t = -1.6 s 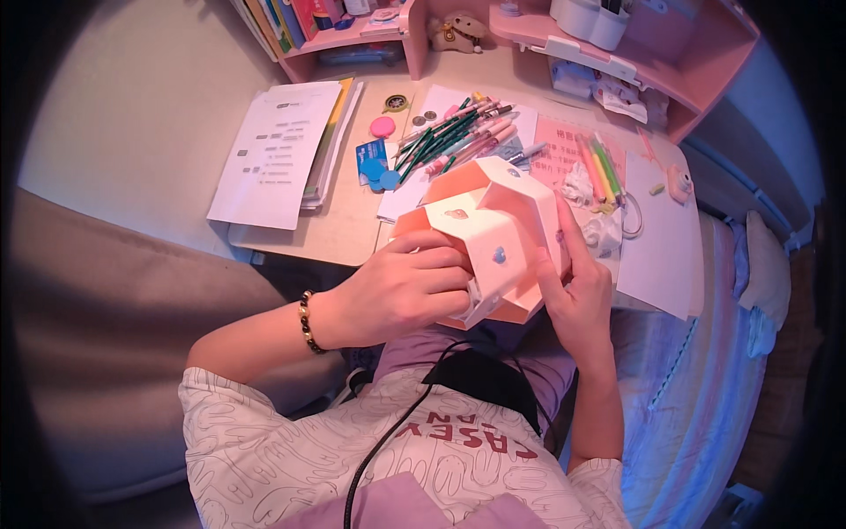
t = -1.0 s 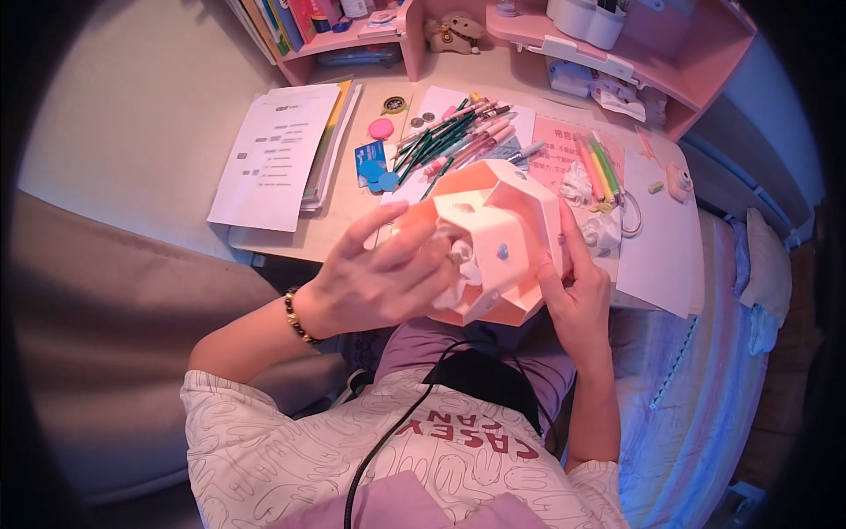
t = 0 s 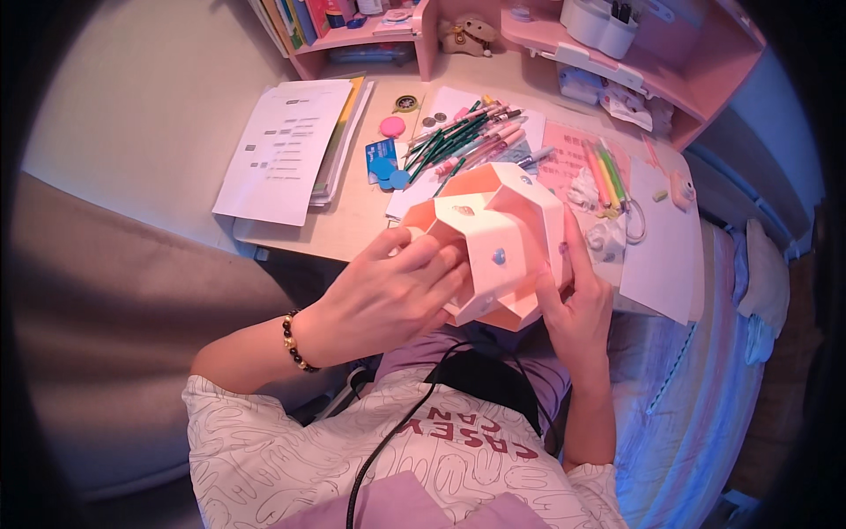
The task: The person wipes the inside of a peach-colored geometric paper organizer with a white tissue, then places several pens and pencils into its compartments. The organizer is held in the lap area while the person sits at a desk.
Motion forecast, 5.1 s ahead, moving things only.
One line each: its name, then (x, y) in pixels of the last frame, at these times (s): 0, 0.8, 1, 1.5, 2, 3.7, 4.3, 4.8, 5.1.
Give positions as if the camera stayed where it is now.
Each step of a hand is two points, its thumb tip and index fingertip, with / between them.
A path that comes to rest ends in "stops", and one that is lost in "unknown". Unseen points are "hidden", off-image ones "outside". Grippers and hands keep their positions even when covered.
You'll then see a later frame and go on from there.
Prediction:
peach geometric pen organizer: (492, 245) (490, 245) (485, 245) (524, 263) (523, 277) (440, 297) (433, 284) (428, 290) (469, 282)
white tissue: (457, 277) (443, 274) (440, 274) (395, 288) (504, 340) hidden hidden hidden hidden
left hand: (439, 307)/(456, 273) (429, 290)/(439, 277) (411, 290)/(423, 277) (404, 304)/(393, 283) (493, 391)/(489, 353) (461, 341)/(457, 309) (449, 352)/(446, 336) (450, 364)/(447, 347) (455, 360)/(471, 347)
right hand: (538, 267)/(570, 211) (530, 270)/(562, 210) (538, 267)/(569, 210) (581, 289)/(597, 257) (570, 321)/(594, 293) (468, 346)/(515, 303) (456, 352)/(506, 306) (450, 360)/(492, 315) (478, 368)/(494, 319)

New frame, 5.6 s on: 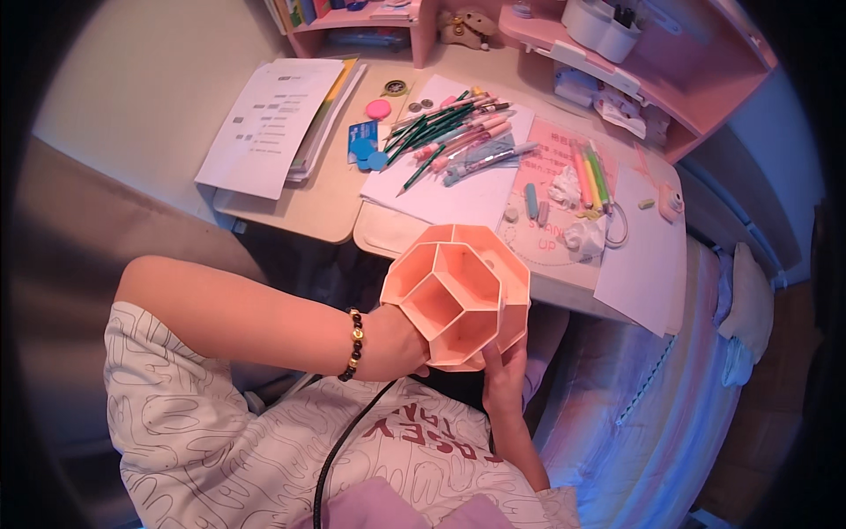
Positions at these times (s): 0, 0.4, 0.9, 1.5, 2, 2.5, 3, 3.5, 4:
peach geometric pen organizer: (456, 296) (473, 288) (482, 284) (463, 280) (491, 279) (488, 273) (488, 273) (473, 249) (477, 247)
white tissue: hidden hidden hidden hidden (392, 246) (379, 236) (410, 272) (441, 267) (457, 269)
left hand: (420, 366)/(437, 342) (439, 352)/(475, 318) (433, 339)/(449, 329) (408, 367)/(408, 354) (346, 283)/(358, 258) (352, 279)/(356, 258) (391, 324)/(389, 299) (394, 282)/(403, 276) (407, 278)/(410, 272)
right hand: (484, 339)/(503, 309) (489, 350)/(518, 321) (504, 333)/(518, 311) (494, 331)/(504, 306) (513, 324)/(521, 300) (517, 324)/(527, 301) (514, 322)/(531, 300) (509, 279)/(515, 263) (511, 275)/(512, 263)

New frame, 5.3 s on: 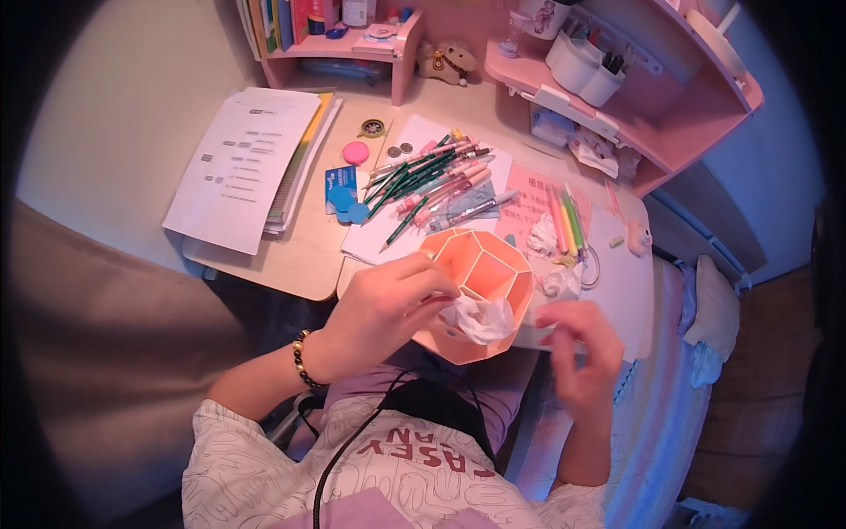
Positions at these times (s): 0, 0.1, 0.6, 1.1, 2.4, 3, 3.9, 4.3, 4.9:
peach geometric pen organizer: (472, 294) (472, 294) (467, 286) (463, 286) (470, 292) (494, 334) stops
white tissue: (478, 317) (480, 327) (494, 325) hidden (487, 327) (489, 317) (525, 307) (519, 293) (526, 325)
thin pen refill stick: hidden hidden hidden (443, 199) (531, 317) (555, 324) (589, 317) hidden hidden
left hand: (438, 312)/(448, 298) (456, 328)/(471, 308) (472, 365)/(494, 344) (393, 300)/(397, 281) (462, 345)/(472, 323) (462, 316)/(463, 304) (522, 314)/(534, 293) (541, 282)/(531, 274) (529, 312)/(557, 299)
right hand: (544, 328)/(546, 298) (497, 358)/(493, 323) (518, 207)/(503, 190) (471, 200)/(462, 189) (510, 327)/(498, 315) (575, 327)/(560, 314) (599, 317)/(579, 299) (578, 310)/(611, 276) (550, 348)/(535, 358)

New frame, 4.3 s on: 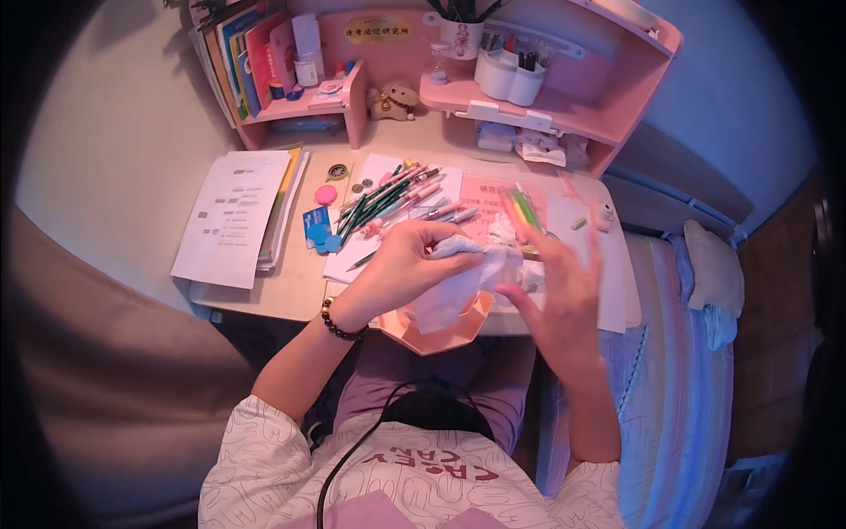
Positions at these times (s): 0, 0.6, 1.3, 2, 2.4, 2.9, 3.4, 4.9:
peach geometric pen organizer: (434, 317) (434, 317) (434, 317) (434, 317) (434, 317) (433, 295) stops
white tissue: (463, 274) (469, 295) (493, 302) (461, 273) (486, 287) (459, 316) hidden (470, 306)
left hand: (476, 259)/(473, 257) (467, 283)/(485, 265) (461, 310)/(475, 284) (461, 284)/(471, 253) (475, 316)/(472, 260) (441, 343)/(438, 318) (444, 349)/(447, 328) (466, 349)/(431, 295)
right hand: (520, 277)/(536, 236) (496, 312)/(490, 327) (503, 286)/(484, 289) (479, 294)/(484, 302) (513, 289)/(500, 284) (497, 333)/(490, 322) (494, 325)/(493, 320) (501, 329)/(500, 320)

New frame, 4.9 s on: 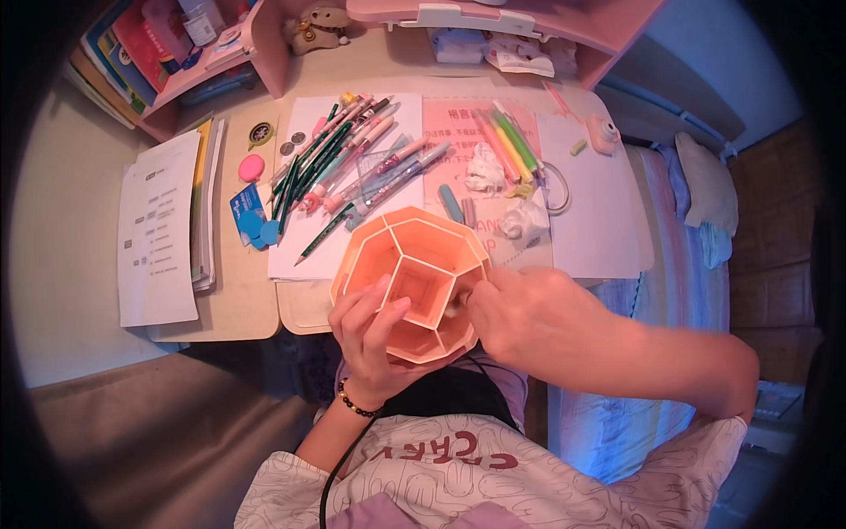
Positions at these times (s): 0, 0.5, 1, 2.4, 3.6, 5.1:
white tissue: (459, 302) (460, 308) (461, 315) hidden (454, 340) (466, 328)
left hand: (461, 344)/(403, 300) (460, 353)/(402, 316) (456, 343)/(407, 318) (454, 356)/(405, 329) (458, 349)/(405, 321) (451, 353)/(399, 325)
right hand: (506, 327)/(503, 317) (502, 325)/(505, 321) (513, 328)/(497, 313) (506, 328)/(506, 323) (487, 338)/(493, 333) (516, 334)/(519, 334)

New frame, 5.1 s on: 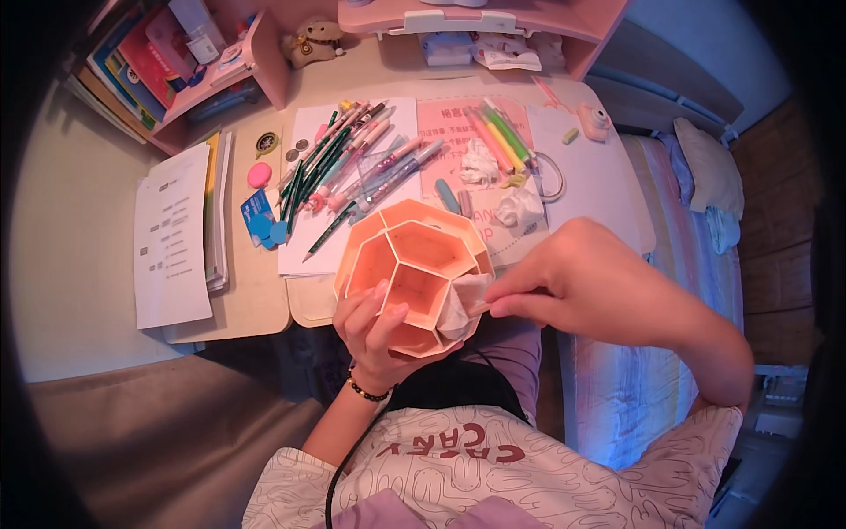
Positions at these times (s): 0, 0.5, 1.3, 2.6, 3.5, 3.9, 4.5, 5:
white tissue: (463, 304) (460, 308) (457, 312) (506, 210) (456, 181) (463, 208) (472, 227) (513, 213)
left hand: (456, 338)/(401, 306) (458, 341)/(403, 308) (463, 341)/(405, 305) (444, 223)/(456, 201) (463, 134)/(482, 141) (475, 197)/(485, 161) (466, 232)/(473, 169) (428, 292)/(399, 246)
right hand: (511, 308)/(514, 309) (504, 315)/(507, 309) (491, 310)/(485, 304) (571, 220)/(542, 186) (526, 176)/(492, 113) (523, 223)/(500, 192) (533, 247)/(500, 203) (560, 226)/(541, 207)

